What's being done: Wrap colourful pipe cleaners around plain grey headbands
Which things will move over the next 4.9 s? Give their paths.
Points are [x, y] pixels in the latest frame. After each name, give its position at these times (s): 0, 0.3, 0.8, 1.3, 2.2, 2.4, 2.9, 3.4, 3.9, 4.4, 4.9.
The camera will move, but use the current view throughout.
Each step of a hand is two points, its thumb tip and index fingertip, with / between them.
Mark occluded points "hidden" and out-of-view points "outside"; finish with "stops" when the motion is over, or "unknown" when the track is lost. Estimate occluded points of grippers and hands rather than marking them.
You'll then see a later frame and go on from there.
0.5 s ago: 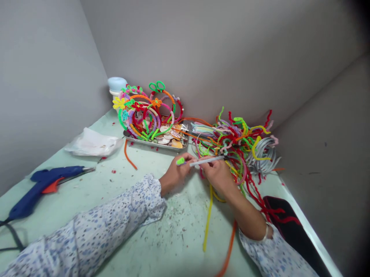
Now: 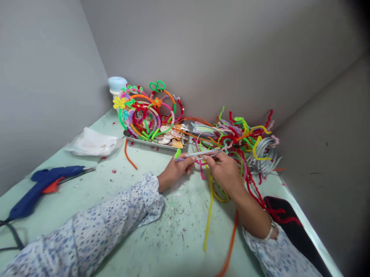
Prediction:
pink pipe cleaner: [201, 165] [201, 166] [202, 167] [210, 170] [208, 176] [209, 176] [213, 171] [214, 171] [213, 168] [209, 157] [208, 148]
left hand: [196, 158]/[194, 166] [196, 160]/[192, 169] [196, 161]/[195, 166] [197, 160]/[193, 167] [196, 161]/[193, 167] [196, 162]/[193, 167] [197, 165]/[194, 169] stops
right hand: [206, 156]/[203, 154] [207, 157]/[203, 154] [206, 156]/[203, 155] [211, 157]/[206, 156] [199, 162]/[197, 163] [199, 163]/[198, 164] [198, 166]/[199, 167] [200, 168]/[200, 166] [199, 165]/[198, 165] [199, 163]/[201, 166] [199, 162]/[200, 163]

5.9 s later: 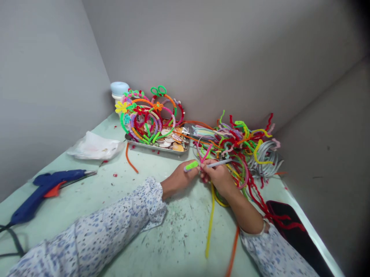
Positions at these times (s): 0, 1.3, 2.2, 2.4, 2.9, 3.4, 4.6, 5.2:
pink pipe cleaner: [206, 155] [206, 159] [200, 156] [200, 159] [199, 163] [198, 165] [199, 169] [204, 173]
left hand: [203, 169]/[203, 175] [203, 169]/[201, 173] [195, 165]/[192, 169] [199, 165]/[194, 170] [197, 165]/[194, 170] [197, 165]/[192, 170] [198, 165]/[194, 171] [199, 165]/[198, 169]
right hand: [201, 165]/[201, 171] [202, 162]/[203, 167] [200, 164]/[201, 160] [201, 164]/[197, 161] [202, 163]/[198, 164] [200, 162]/[200, 172] stops

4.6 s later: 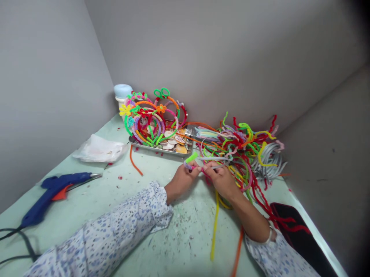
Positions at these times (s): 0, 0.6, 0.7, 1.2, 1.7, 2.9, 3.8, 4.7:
pink pipe cleaner: [203, 171] [208, 176] [210, 178] [211, 179] [206, 175] [209, 165] [210, 158] [205, 158]
right hand: [205, 166]/[205, 174] [206, 166]/[206, 174] [206, 165]/[206, 174] [206, 165]/[205, 174] [204, 167]/[201, 171] [203, 168]/[204, 170] stops

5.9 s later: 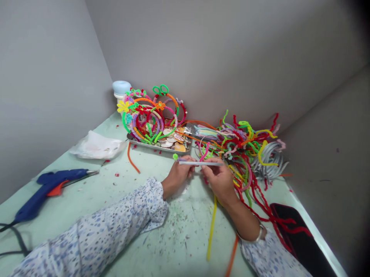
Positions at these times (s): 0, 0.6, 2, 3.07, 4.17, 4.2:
pink pipe cleaner: [204, 155] [201, 164] [204, 175] [203, 177] stops
right hand: [202, 166]/[204, 163] [202, 165]/[200, 162] [205, 164]/[203, 168] [205, 164]/[205, 172] unknown

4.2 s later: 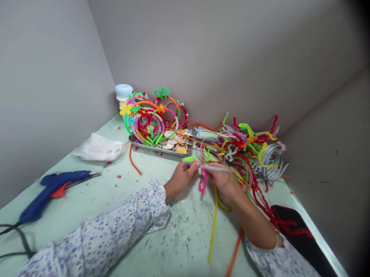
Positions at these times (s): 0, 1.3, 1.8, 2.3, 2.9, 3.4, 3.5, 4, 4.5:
pink pipe cleaner: [203, 178] [201, 176] [202, 176] [201, 174] [202, 170] stops
right hand: [206, 166]/[208, 175] [201, 168]/[201, 166] [202, 167]/[202, 165] [202, 168]/[202, 168] [204, 168]/[205, 169] [200, 166]/[203, 166] [200, 167]/[204, 164] [201, 167]/[200, 165] [201, 166]/[200, 164]

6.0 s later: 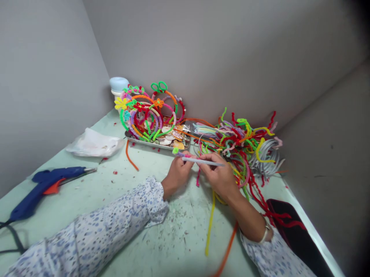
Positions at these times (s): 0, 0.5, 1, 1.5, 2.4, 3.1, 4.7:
right hand: [201, 161]/[199, 160] [204, 159]/[203, 167] [202, 159]/[201, 166] [203, 159]/[208, 174] [199, 164]/[198, 163] [198, 163]/[199, 162] [201, 159]/[202, 168]

